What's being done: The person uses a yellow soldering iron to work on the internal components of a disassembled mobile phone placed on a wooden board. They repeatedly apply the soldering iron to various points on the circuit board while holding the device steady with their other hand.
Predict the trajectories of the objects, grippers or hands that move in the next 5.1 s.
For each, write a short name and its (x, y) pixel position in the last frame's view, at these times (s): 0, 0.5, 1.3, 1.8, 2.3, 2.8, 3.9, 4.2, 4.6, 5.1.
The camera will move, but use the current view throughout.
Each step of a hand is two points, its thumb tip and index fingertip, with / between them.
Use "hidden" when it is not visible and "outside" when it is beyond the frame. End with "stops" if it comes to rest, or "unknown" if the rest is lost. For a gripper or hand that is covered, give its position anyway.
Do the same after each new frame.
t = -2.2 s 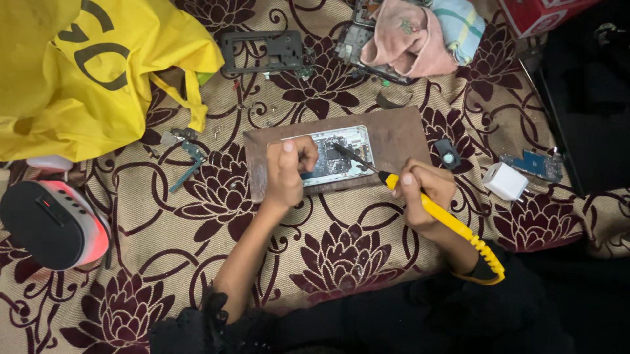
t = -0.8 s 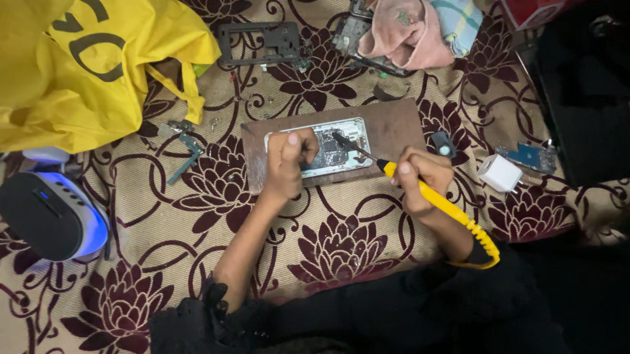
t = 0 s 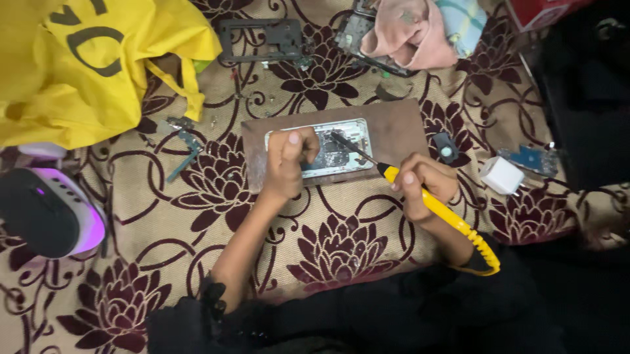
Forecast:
yellow soldering iron: (414, 190) (415, 188) (419, 190) (415, 190) (408, 195) (415, 196) (421, 187) (420, 185) (427, 185) (420, 186)
right hand: (407, 170)/(410, 190) (405, 164)/(405, 184) (412, 167)/(409, 185) (404, 167)/(408, 187) (393, 176)/(399, 191) (406, 174)/(411, 194) (412, 155)/(408, 179) (410, 158)/(407, 180) (426, 161)/(417, 181) (408, 161)/(407, 182)

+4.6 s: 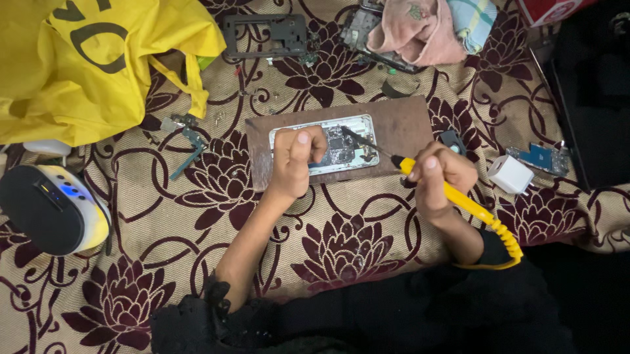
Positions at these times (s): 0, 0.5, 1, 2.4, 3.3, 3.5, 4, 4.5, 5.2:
yellow soldering iron: (434, 183) (427, 184) (414, 200) (421, 191) (430, 162) (438, 165) (436, 171) (431, 173) (430, 173)
right hand: (434, 159)/(424, 180) (416, 158)/(414, 180) (393, 190)/(408, 198) (406, 174)/(414, 190) (417, 171)/(427, 145) (420, 150)/(430, 146) (417, 148)/(422, 158) (409, 152)/(420, 159) (402, 158)/(417, 160)

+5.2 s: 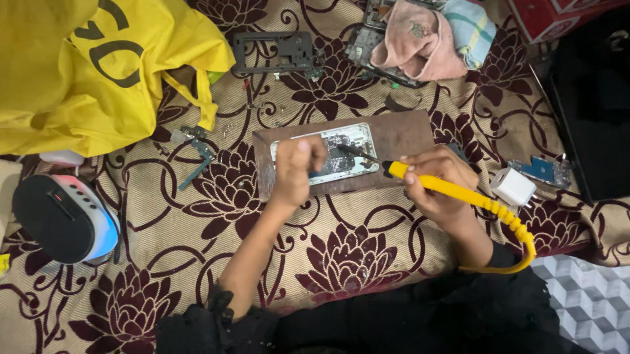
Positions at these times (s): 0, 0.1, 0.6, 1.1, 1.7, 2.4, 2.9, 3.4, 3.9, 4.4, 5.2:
yellow soldering iron: (430, 182) (429, 186) (422, 187) (421, 190) (425, 183) (421, 184) (421, 190) (419, 192) (418, 192) (427, 178) (422, 183)
left hand: (298, 144)/(316, 168) (286, 136)/(304, 161) (285, 133)/(306, 161) (288, 135)/(307, 162) (287, 136)/(307, 163) (287, 135)/(307, 163) (286, 136)/(306, 163) (287, 137)/(309, 163) (289, 138)/(309, 164) (293, 134)/(311, 162) (294, 137)/(311, 164)
right hand: (403, 168)/(417, 169) (401, 176)/(414, 173) (396, 183)/(406, 176) (396, 184)/(404, 180) (401, 175)/(411, 173) (398, 181)/(406, 174) (396, 184)/(406, 183) (393, 185)/(406, 185) (393, 186)/(407, 187) (406, 178)/(412, 175) (398, 182)/(412, 180)

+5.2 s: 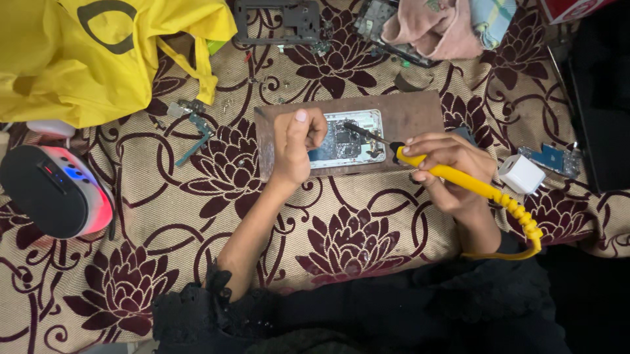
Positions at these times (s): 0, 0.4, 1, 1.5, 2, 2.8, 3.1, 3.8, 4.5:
yellow soldering iron: (436, 168) (434, 172) (438, 173) (439, 174) (442, 176) (454, 183) (446, 186) (436, 191) (436, 193)
left hand: (301, 113)/(316, 144) (300, 114)/(317, 143) (301, 112)/(317, 143) (301, 113)/(317, 144) (304, 114)/(320, 143) (291, 120)/(311, 145) (298, 123)/(316, 148) (302, 122)/(317, 147) (311, 123)/(322, 147)
right hand: (411, 166)/(425, 164) (412, 170)/(424, 167) (416, 170)/(426, 167) (416, 169)/(425, 170) (420, 175)/(429, 167) (435, 181)/(443, 175) (425, 182)/(434, 178) (416, 185)/(424, 183) (414, 182)/(423, 182)

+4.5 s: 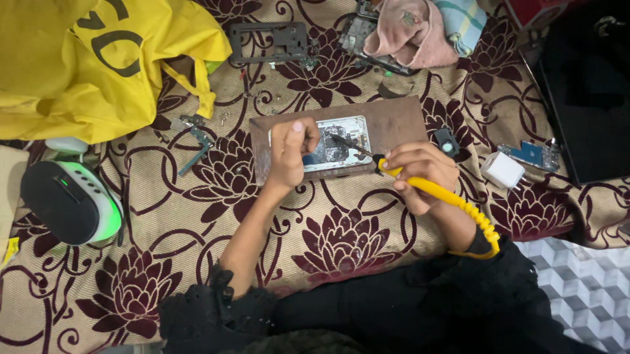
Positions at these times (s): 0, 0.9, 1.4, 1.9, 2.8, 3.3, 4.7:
yellow soldering iron: (412, 181) (409, 174) (409, 178) (406, 182) (402, 179) (396, 183) (405, 176)
right hand: (391, 172)/(401, 172) (389, 170)/(398, 170) (389, 171)/(400, 169) (384, 177)/(394, 175) (383, 172)/(395, 171) (376, 179)/(389, 179) (380, 176)/(394, 169)

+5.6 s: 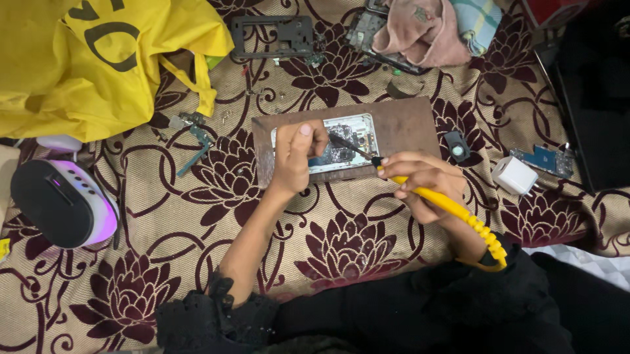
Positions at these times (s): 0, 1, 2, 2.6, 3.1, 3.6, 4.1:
yellow soldering iron: (414, 188) (424, 165) (425, 170) (421, 173) (419, 176) (416, 180) (415, 181)
right hand: (392, 184)/(406, 183) (411, 157)/(423, 157) (413, 157)/(440, 157) (407, 163)/(430, 159) (404, 167)/(430, 164) (400, 171)/(425, 169) (399, 174)/(424, 173)

